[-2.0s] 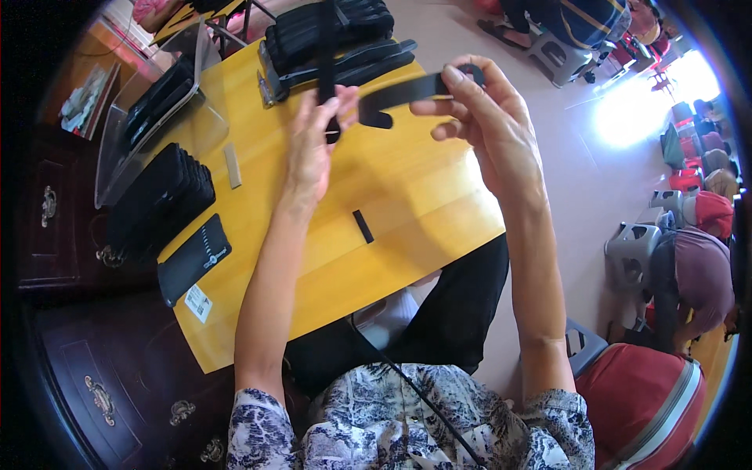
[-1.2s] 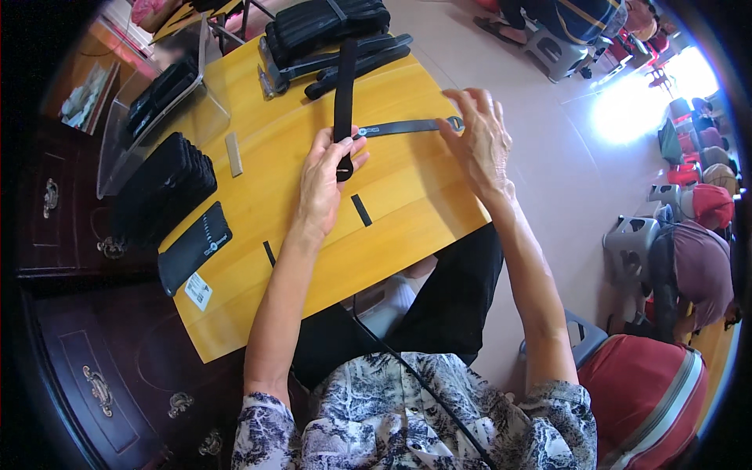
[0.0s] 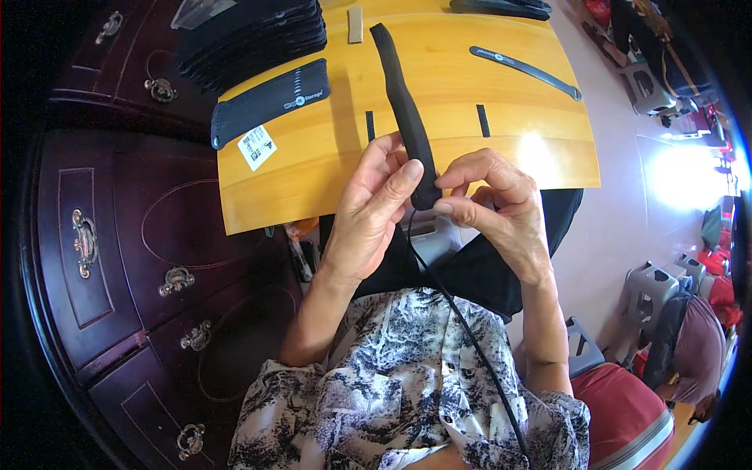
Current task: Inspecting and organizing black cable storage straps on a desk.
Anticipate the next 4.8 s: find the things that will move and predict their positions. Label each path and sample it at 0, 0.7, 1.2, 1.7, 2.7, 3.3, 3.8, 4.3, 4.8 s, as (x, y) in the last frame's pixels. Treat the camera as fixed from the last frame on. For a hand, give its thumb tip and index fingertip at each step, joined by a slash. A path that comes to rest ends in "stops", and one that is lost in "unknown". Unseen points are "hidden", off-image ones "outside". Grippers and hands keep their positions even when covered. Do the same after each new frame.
stack of black cable straps: (403, 112) (394, 106) (410, 105) (432, 116) (456, 126) (451, 142) (427, 124) (430, 111) (438, 114)
left hand: (412, 161)/(415, 133) (430, 171)/(402, 134) (445, 178)/(413, 143) (453, 182)/(431, 144) (471, 192)/(443, 148) (457, 229)/(440, 166) (453, 209)/(422, 152) (460, 224)/(433, 157) (448, 213)/(432, 163)
right hand: (441, 207)/(446, 184) (446, 213)/(449, 199) (449, 216)/(457, 210) (465, 223)/(470, 205) (471, 221)/(486, 219) (461, 235)/(474, 234) (452, 229)/(462, 207) (480, 199)/(481, 197) (451, 242)/(474, 215)

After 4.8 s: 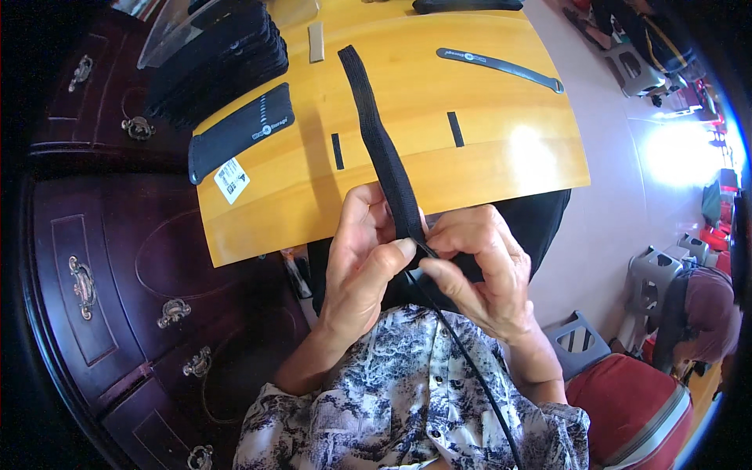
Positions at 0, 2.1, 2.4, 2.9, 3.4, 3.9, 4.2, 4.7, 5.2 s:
stack of black cable straps: (380, 147) (333, 137) (333, 24) (345, 12) (344, 10) (351, 17) (351, 17) (351, 17) hidden
black cable strap with logo: hidden (652, 90) (620, 213) (612, 252) (553, 207) (434, 163) (407, 167) (416, 165) (391, 170)
left hand: (412, 243)/(397, 187) (317, 237)/(344, 198) (334, 46)/(343, 38) (342, 30)/(337, 22) (344, 30)/(330, 17) (437, 234)/(438, 218) (427, 245)/(423, 225) (405, 250)/(402, 238) (380, 256)/(378, 245)

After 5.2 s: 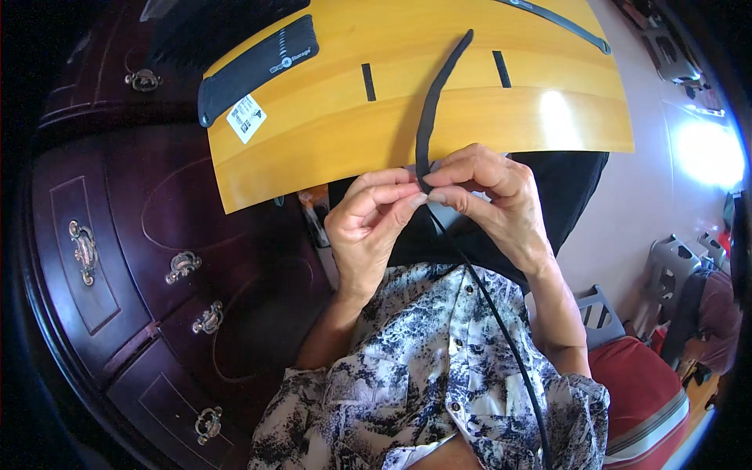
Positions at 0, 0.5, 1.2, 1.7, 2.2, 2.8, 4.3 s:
black cable strap with logo: (431, 103) (441, 105) (453, 104) (463, 102) (467, 104) (461, 97) (438, 99)
left hand: (415, 199)/(413, 187) (405, 189)/(403, 180) (406, 184)/(403, 175) (404, 180)/(401, 172) (402, 180)/(401, 171) (412, 180)/(403, 170) (412, 182)/(406, 168)
right hand: (438, 196)/(435, 177) (424, 190)/(424, 172) (424, 187)/(423, 173) (418, 177)/(420, 170) (422, 177)/(424, 169) (414, 173)/(423, 171) (433, 175)/(430, 171)

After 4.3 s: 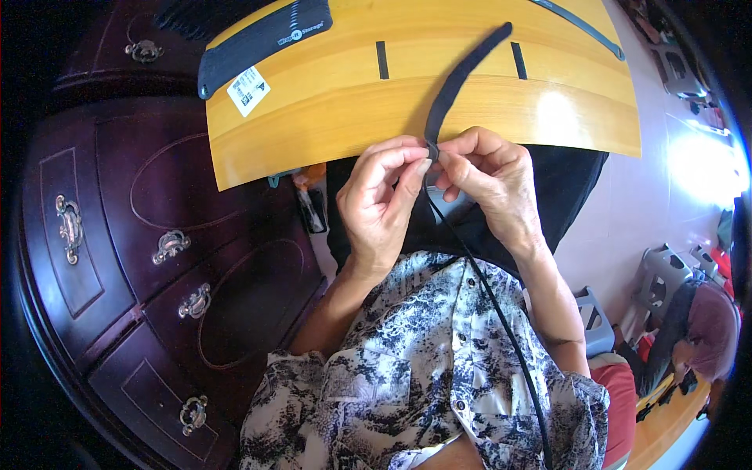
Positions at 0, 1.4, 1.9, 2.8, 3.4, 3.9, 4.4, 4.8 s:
black cable strap with logo: (454, 83) (462, 88) (479, 95) (428, 83) (469, 94) (475, 90) (486, 136) (517, 92)
black cable strap with logo: hidden hidden hidden hidden hidden (476, 172) (494, 195) (502, 154)
left hand: (421, 166)/(415, 151) (407, 171)/(406, 160) (405, 164)/(401, 154) (421, 169)/(414, 159) (421, 156)/(424, 148) (460, 173)/(452, 173) (461, 168)/(480, 158) (477, 144)/(485, 143)
right hand: (444, 160)/(439, 156) (424, 170)/(427, 167) (419, 165)/(427, 165) (432, 177)/(447, 173) (448, 164)/(452, 161) (478, 154)/(469, 140) (525, 126)/(513, 122) (478, 186)/(484, 133)

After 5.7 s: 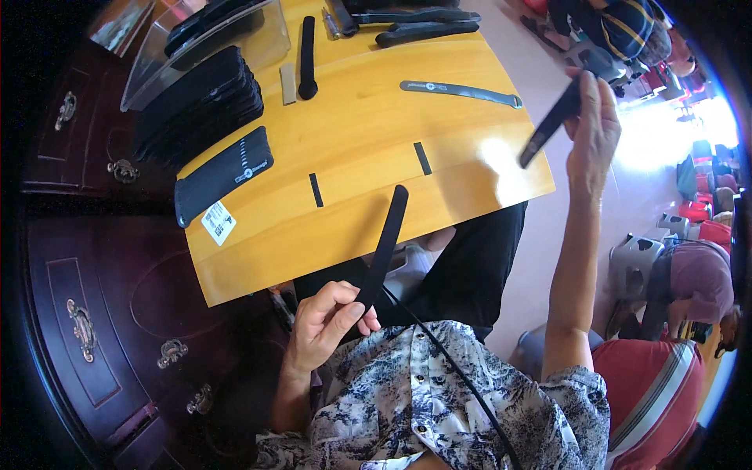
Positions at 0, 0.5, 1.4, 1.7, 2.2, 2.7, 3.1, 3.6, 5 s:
black cable strap with logo: (383, 253) (384, 242) (381, 267) (398, 266) (377, 207) (373, 180) (369, 162) stops
black cable strap with logo: (552, 120) (448, 44) (447, 63) stops
left hand: (359, 307)/(360, 309) (355, 301)/(355, 300) (354, 293)/(359, 278) (366, 287)/(373, 266) (320, 228)/(322, 211) (306, 196)/(300, 186) (305, 181)/(301, 173) stops
right hand: (591, 80)/(568, 74) (456, 54)/(446, 36) (414, 272)/(393, 240) (438, 260)/(418, 243) (442, 181)/(439, 190) (452, 157)/(456, 163) (449, 136)/(452, 148) (444, 135)/(449, 145) (436, 135)/(451, 138)

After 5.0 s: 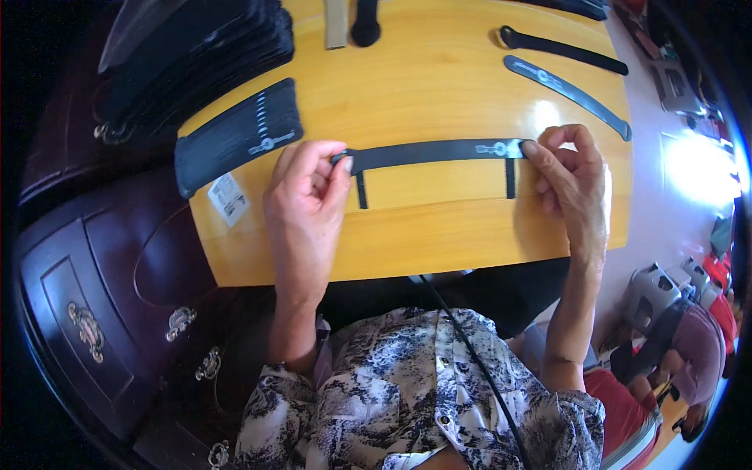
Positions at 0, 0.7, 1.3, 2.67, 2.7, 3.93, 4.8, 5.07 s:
black cable strap with logo: (566, 51) (566, 51) (566, 51) (467, 253) (466, 253) (440, 178) (445, 173) (447, 171)
left hand: (346, 163)/(341, 152) (418, 218)/(408, 147) unknown
right hand: (533, 142)/(548, 150) (464, 200)/(472, 139) (472, 211)/(472, 133) (486, 261)/(492, 243) (482, 257)/(489, 239) (553, 178)/(546, 178) (572, 165)/(571, 176) (570, 165)/(571, 177)

